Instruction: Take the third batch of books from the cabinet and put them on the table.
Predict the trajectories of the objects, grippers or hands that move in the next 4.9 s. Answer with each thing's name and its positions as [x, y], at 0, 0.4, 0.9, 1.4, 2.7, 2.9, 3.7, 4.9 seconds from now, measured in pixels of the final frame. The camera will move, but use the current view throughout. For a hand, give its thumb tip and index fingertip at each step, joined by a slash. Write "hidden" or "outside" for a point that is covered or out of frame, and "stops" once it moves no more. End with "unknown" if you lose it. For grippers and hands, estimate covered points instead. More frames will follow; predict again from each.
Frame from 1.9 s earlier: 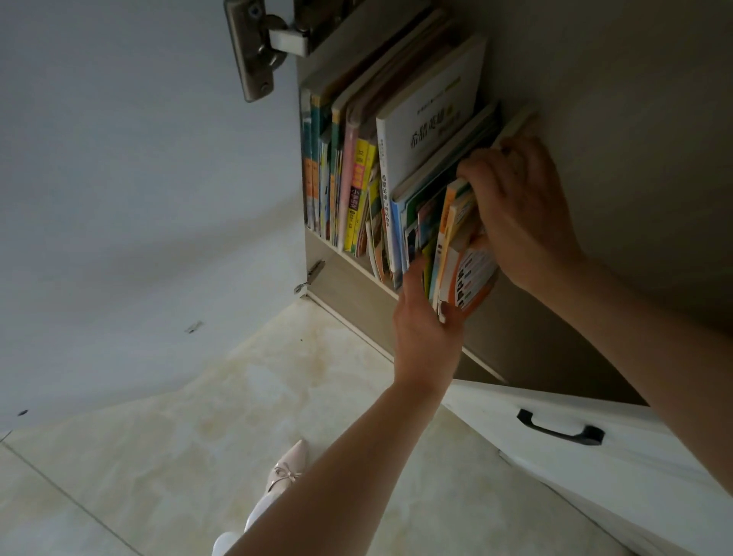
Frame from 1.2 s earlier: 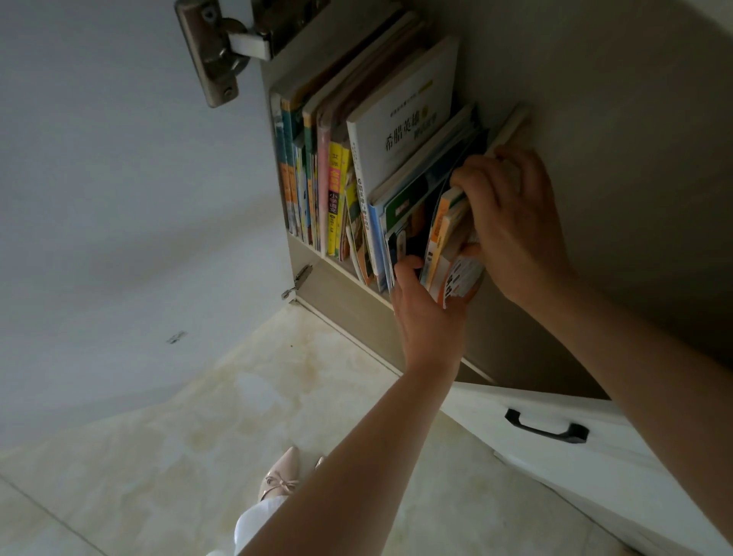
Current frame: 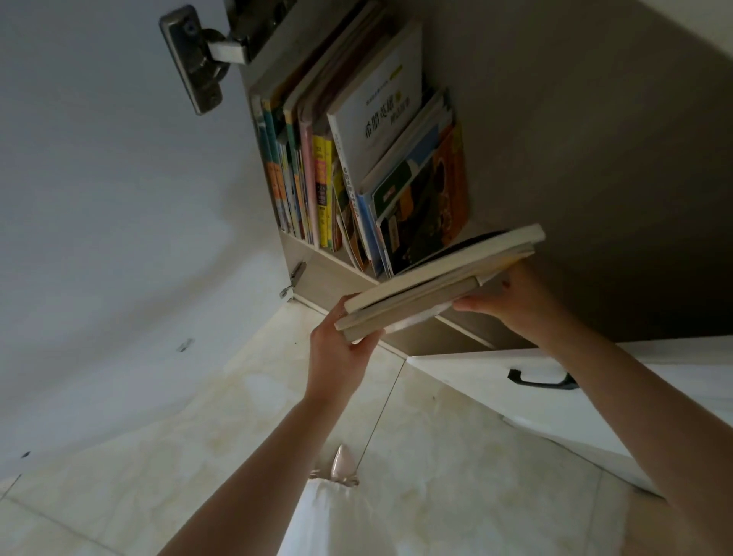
bundle of books with orange and yellow covers: [438, 287] [429, 286] [362, 396] outside hidden hidden hidden hidden
left hand: [382, 326]/[373, 295] [378, 330]/[366, 292] [279, 452]/[250, 385] outside unknown
right hand: [451, 305]/[466, 246] [461, 299]/[477, 247] [428, 370]/[447, 308] unknown

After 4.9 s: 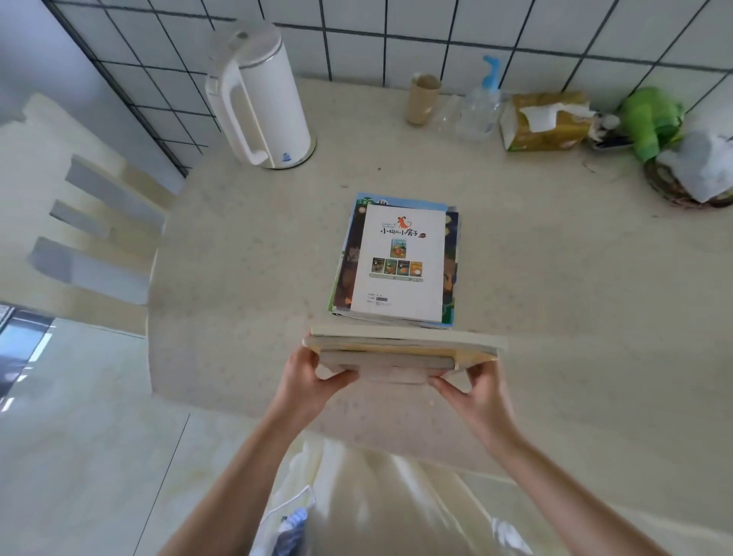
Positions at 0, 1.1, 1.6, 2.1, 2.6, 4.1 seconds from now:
bundle of books with orange and yellow covers: [401, 353] [411, 266] [405, 244] [401, 242] [406, 240] hidden
left hand: [361, 376]/[343, 346] [373, 280]/[348, 249] [376, 239]/[361, 229] [376, 243]/[367, 228] [385, 242]/[371, 212] outside
right hand: [427, 386]/[452, 347] [450, 294]/[466, 268] [427, 246]/[438, 247] [420, 256]/[459, 222] [415, 254]/[446, 220] outside

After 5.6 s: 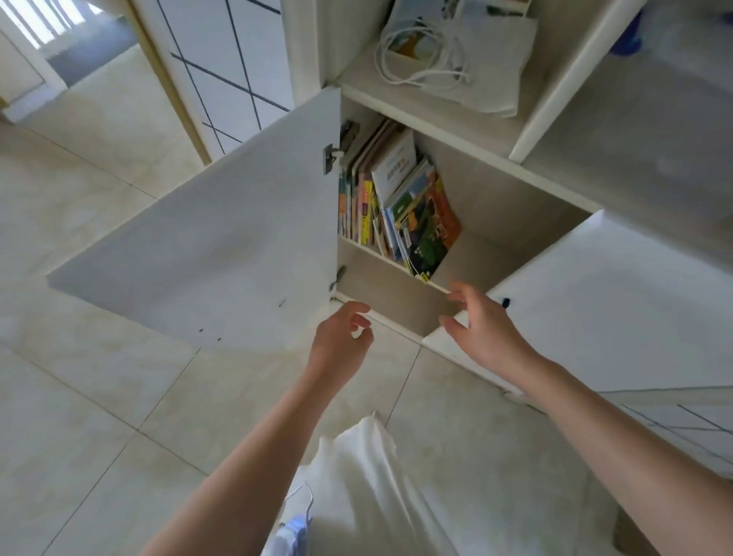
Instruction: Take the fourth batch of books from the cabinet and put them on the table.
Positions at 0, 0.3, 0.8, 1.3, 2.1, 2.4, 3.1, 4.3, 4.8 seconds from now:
bundle of books with green dinosaur cover: [418, 216] [418, 216] [407, 208] [408, 212] [410, 211] [412, 210] [409, 205] [418, 220] [412, 232]
left hand: [366, 329]/[371, 309] [388, 291]/[388, 273] [402, 257]/[391, 240] [414, 253]/[396, 231] [413, 242]/[390, 235] [414, 242]/[391, 220] [412, 245]/[396, 219] [411, 255]/[398, 231] [383, 266]/[377, 242]
right hand: [441, 315]/[448, 283] [430, 253]/[437, 240] [395, 195]/[407, 203] [389, 195]/[401, 204] [406, 200]/[410, 202] [409, 201]/[413, 202] [404, 202]/[405, 198] [438, 190]/[423, 176] [435, 229]/[447, 178]

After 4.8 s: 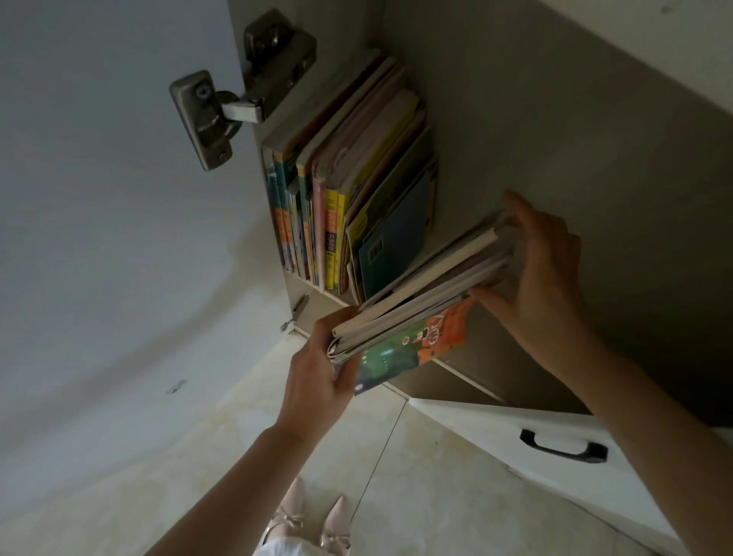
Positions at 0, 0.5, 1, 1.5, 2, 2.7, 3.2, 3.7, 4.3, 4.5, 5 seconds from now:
bundle of books with green dinosaur cover: [421, 298] [424, 312] [390, 306] [364, 505] hidden hidden hidden hidden hidden hidden hidden
left hand: [360, 352]/[350, 311] [358, 367]/[351, 322] [341, 337]/[334, 304] [252, 493]/[259, 437] unknown
right hand: [468, 296]/[507, 194] [453, 318]/[491, 241] [449, 308]/[461, 251] [457, 440]/[462, 372] unknown

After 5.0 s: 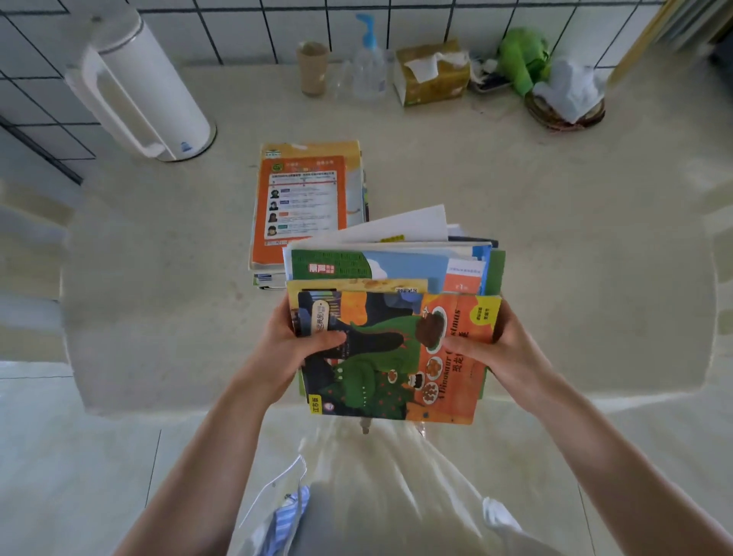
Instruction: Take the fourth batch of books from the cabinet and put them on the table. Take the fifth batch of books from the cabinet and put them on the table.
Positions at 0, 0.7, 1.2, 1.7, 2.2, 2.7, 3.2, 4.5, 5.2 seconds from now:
bundle of books with green dinosaur cover: [392, 332] [420, 287] [441, 308] [442, 305] [451, 292] [465, 232] [443, 228] [428, 229] [428, 229]
left hand: [348, 348]/[334, 304] [388, 313]/[368, 280] [402, 337]/[376, 304] [402, 331]/[380, 309] [405, 314]/[394, 286] [433, 219]/[404, 217] [411, 216]/[389, 214] [443, 268]/[439, 236] [551, 473]/[576, 474]
right hand: [440, 348]/[455, 302] [466, 302]/[479, 259] [482, 325]/[493, 297] [485, 326]/[493, 297] [491, 304]/[491, 282] [496, 216]/[501, 205] [469, 212]/[472, 204] [492, 268]/[507, 236] outside

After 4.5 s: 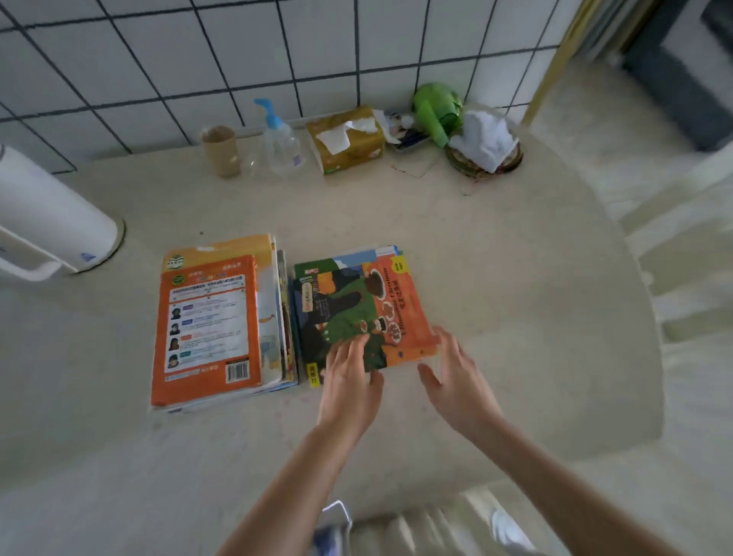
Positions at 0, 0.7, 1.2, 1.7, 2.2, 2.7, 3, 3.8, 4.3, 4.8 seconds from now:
left hand: [372, 368]/[365, 330] outside outside unknown
right hand: [422, 364]/[434, 324] outside outside unknown

